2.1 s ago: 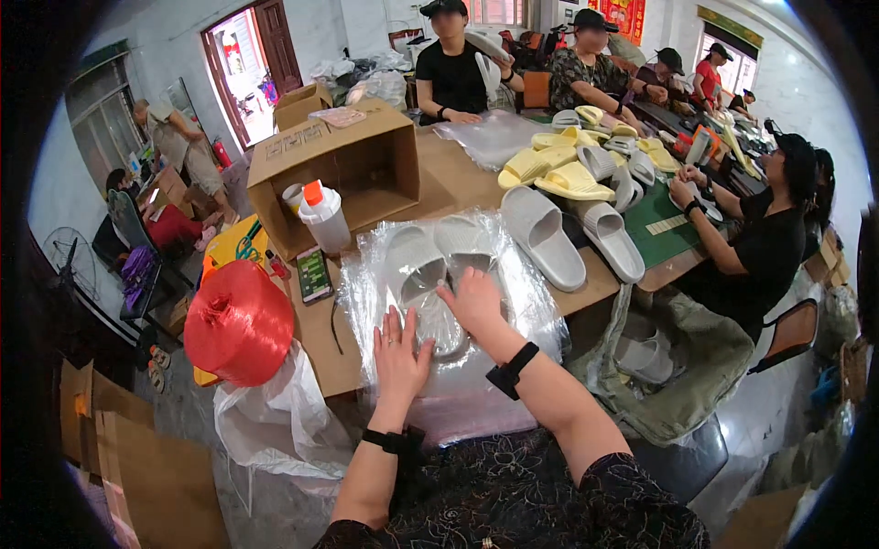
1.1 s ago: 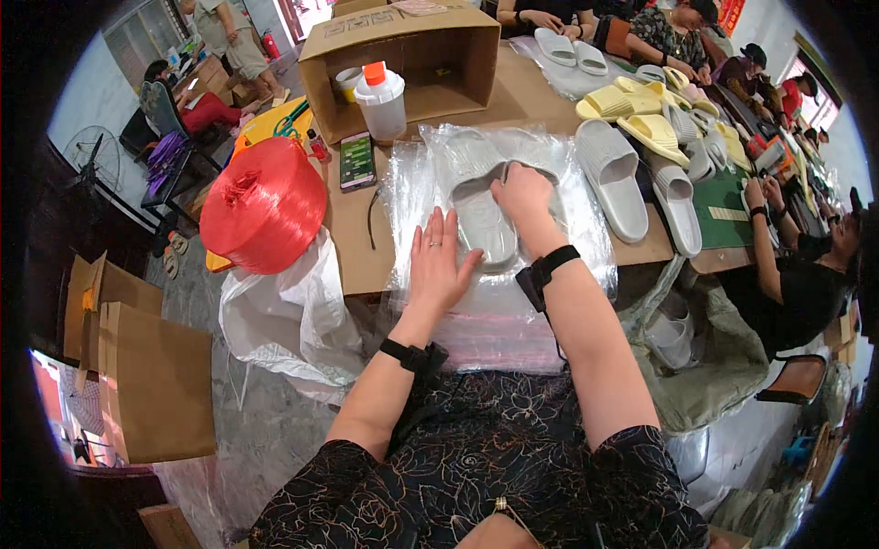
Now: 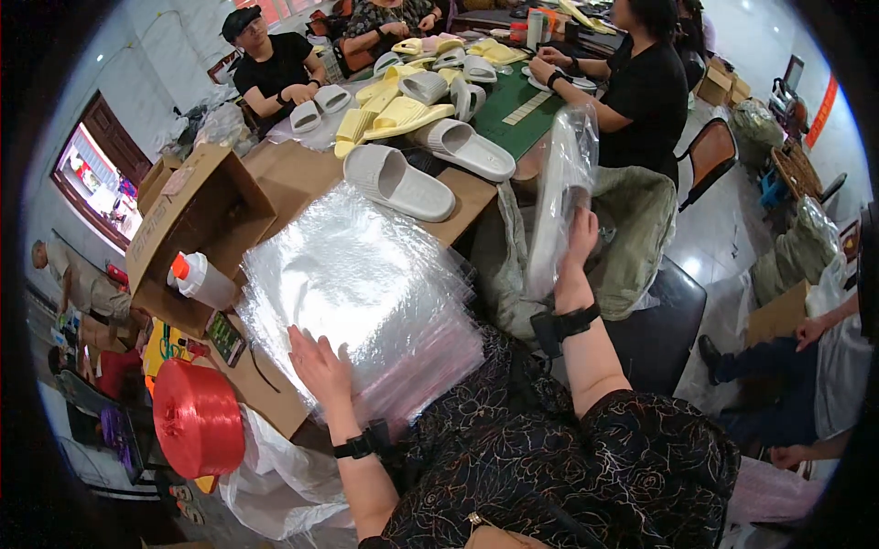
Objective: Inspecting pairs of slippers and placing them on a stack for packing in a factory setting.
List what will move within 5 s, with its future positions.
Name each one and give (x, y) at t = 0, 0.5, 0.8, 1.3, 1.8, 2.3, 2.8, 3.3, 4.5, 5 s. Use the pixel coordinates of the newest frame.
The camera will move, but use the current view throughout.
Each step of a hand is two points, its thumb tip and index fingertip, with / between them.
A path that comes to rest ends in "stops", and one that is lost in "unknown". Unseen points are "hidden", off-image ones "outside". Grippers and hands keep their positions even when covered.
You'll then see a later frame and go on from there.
bagged pair of grey slippers: (563, 195) (567, 223) stops
light grey slipper: (398, 183) (398, 183) (398, 183) (398, 183) (401, 177) (379, 188) (355, 296) (452, 261) (439, 278) (436, 277)
light grey slipper: (466, 148) (466, 148) (473, 150) (445, 159) (454, 137) (436, 165) (384, 246) (476, 229) (475, 230) (478, 222)
clear plastic bag: (354, 285) (354, 285) (354, 285) (354, 285) (354, 285) (354, 285) (354, 285) (354, 285) (329, 288) (336, 286)
left hand: (324, 337)/(293, 326) (328, 340)/(296, 327) (335, 340)/(299, 327) (339, 339)/(301, 328) (341, 338)/(303, 328) (353, 332)/(318, 318) (353, 333)/(318, 320) (354, 329)/(314, 312) (392, 338)/(360, 300) (327, 307)/(337, 301)
right hand: (579, 207)/(573, 209) (518, 207)/(519, 200) (438, 161)/(466, 136) (411, 157)/(421, 151) (401, 150)/(418, 142) (401, 155)/(422, 159) (357, 271)/(372, 261) (471, 241)/(477, 252) (468, 255)/(474, 259) (472, 261)/(470, 252)

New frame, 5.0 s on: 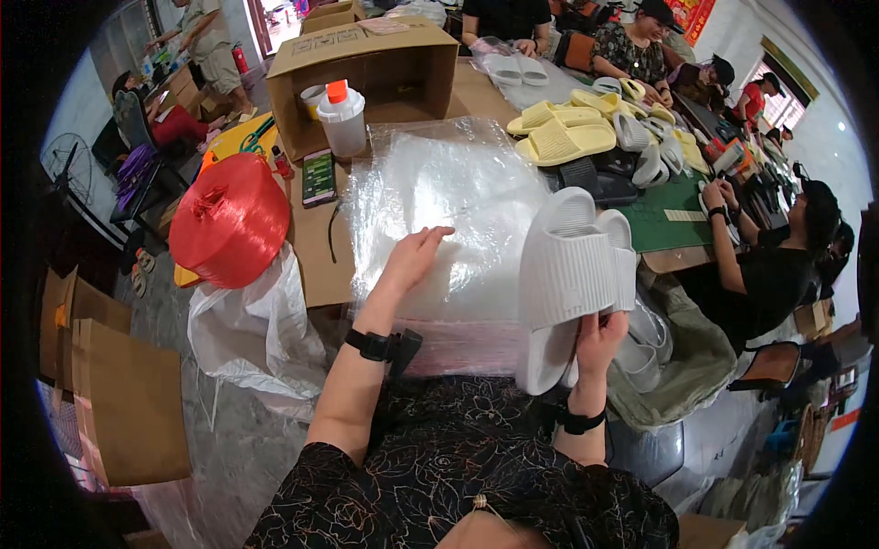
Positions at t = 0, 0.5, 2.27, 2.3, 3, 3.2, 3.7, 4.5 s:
light grey slipper: (558, 287) (490, 300) (431, 218) (431, 218) (431, 218) (431, 218) (434, 197) (428, 202)
light grey slipper: (617, 274) (557, 289) (488, 227) (488, 227) (488, 227) (488, 227) (495, 203) (485, 204)
clear plastic bag: (446, 220) (444, 208) (460, 235) (460, 236) (459, 232) (459, 231) (464, 204) (458, 217)
left hand: (440, 231)/(447, 233) (438, 238)/(448, 217) (400, 288)/(394, 310) (403, 293)/(398, 309) (384, 282)/(390, 288) (380, 283)/(386, 285) (374, 245)/(383, 241) (433, 248)/(430, 210)
right hand: (588, 298)/(591, 290) (520, 305)/(527, 296) (568, 287)/(558, 287) (560, 289)/(553, 288) (539, 291)/(534, 297) (541, 287)/(537, 283) (563, 241)/(559, 235) (459, 263)/(463, 226)

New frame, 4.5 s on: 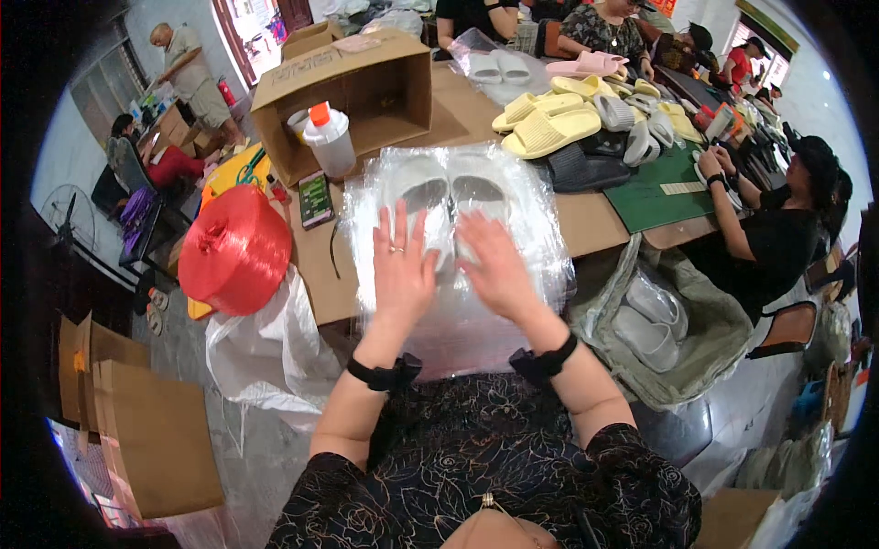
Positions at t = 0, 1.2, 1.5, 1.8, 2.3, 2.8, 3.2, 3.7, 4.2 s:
left hand: (430, 254)/(422, 216) (435, 270)/(409, 233) unknown
right hand: (457, 265)/(456, 228) (488, 281)/(501, 242) (501, 276)/(520, 233) (428, 297)/(423, 256) (465, 288)/(469, 253) (464, 288)/(468, 254) unknown

